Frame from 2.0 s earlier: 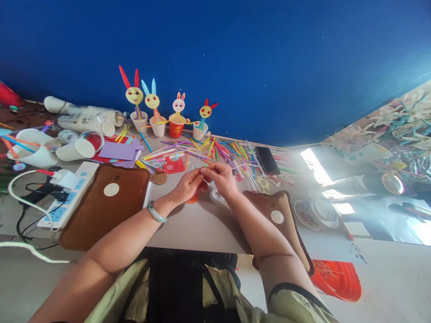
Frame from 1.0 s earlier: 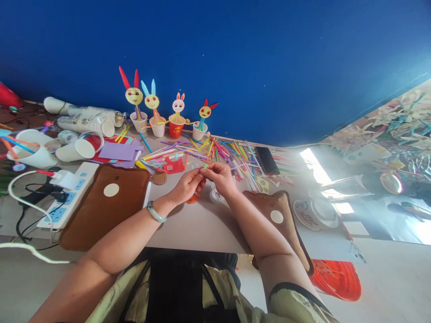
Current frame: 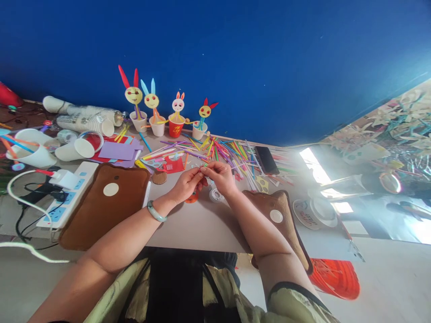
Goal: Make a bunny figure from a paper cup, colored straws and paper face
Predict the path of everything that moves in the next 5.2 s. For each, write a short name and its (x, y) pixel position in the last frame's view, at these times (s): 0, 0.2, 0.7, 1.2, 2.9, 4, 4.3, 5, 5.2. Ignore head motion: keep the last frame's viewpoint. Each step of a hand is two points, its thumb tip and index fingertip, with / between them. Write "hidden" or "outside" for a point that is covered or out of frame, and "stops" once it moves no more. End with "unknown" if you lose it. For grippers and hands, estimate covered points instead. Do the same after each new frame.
bundle of colored straws: (200, 181) (200, 181) (199, 180) (199, 180) (182, 161) (188, 166) (187, 165) stops
left hand: (207, 171)/(205, 179) (207, 170)/(204, 181) (205, 169)/(203, 178) (207, 170)/(203, 179) (184, 157)/(188, 162) (190, 161)/(193, 166) (190, 161)/(192, 167) (187, 160)/(192, 164) (187, 161)/(191, 164)
right hand: (202, 168)/(205, 173) (200, 168)/(204, 173) (202, 167)/(201, 171) (202, 164)/(203, 172) (178, 131)/(177, 122) unknown

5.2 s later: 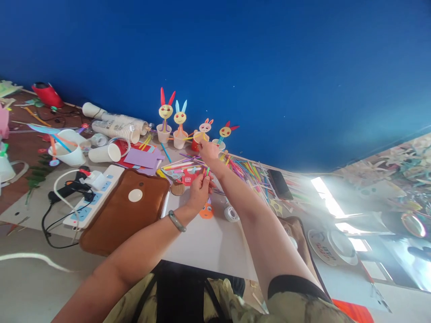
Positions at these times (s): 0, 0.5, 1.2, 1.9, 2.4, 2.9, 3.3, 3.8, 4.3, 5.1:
bundle of colored straws: (206, 179) (207, 178) (207, 178) (215, 188) (222, 200) (220, 204) (221, 206) (220, 205) (220, 207) (222, 208)
left hand: (207, 176)/(212, 180) (207, 176)/(212, 180) (208, 177)/(212, 180) (222, 181)/(221, 187) (231, 191)/(227, 198) (233, 195)/(227, 201) (236, 198)/(228, 204) (232, 196)/(225, 201) (234, 197)/(226, 203) (234, 197)/(231, 205)
right hand: (200, 144)/(200, 146) (199, 144)/(200, 142) (202, 143)/(200, 143) (225, 170)/(221, 175) (229, 181)/(229, 186) (229, 186)/(230, 192) (232, 188)/(233, 194) (229, 187)/(232, 194) (229, 189)/(232, 195) (229, 193)/(231, 197)

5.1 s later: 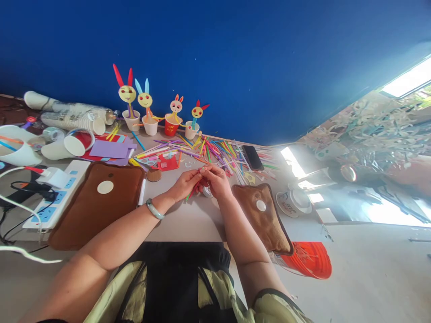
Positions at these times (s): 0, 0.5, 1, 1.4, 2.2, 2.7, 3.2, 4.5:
bundle of colored straws: (196, 185) (195, 186) (193, 183) (192, 174) (191, 171) (191, 170) (196, 178) (197, 178)
black-handled scissors: hidden hidden (209, 178) (209, 178) (209, 178) (209, 170) (217, 164) (218, 162)
left hand: (205, 172)/(205, 181) (205, 174)/(204, 181) (205, 171)/(204, 176) (199, 165)/(199, 169) (198, 163)/(197, 168) (198, 162)/(198, 168) (203, 173)/(203, 178) (204, 173)/(203, 180)
right hand: (200, 169)/(204, 173) (200, 168)/(205, 173) (210, 161)/(208, 165) (227, 174)/(227, 176) (222, 163)/(220, 158) (209, 160)/(212, 165) (206, 169)/(206, 170) (207, 169)/(209, 171)

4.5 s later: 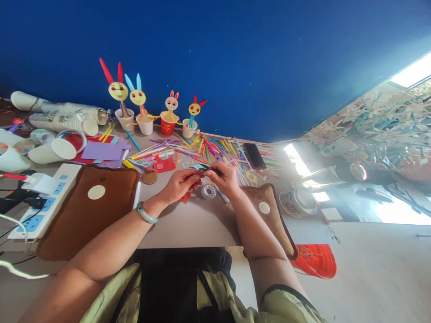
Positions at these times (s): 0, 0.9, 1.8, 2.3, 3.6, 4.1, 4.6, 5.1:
black-handled scissors: (210, 169) (211, 166) (204, 168) stops
right hand: (204, 171)/(207, 172) (204, 167)/(202, 164) (202, 169)/(199, 168) (198, 170)/(200, 172) stops

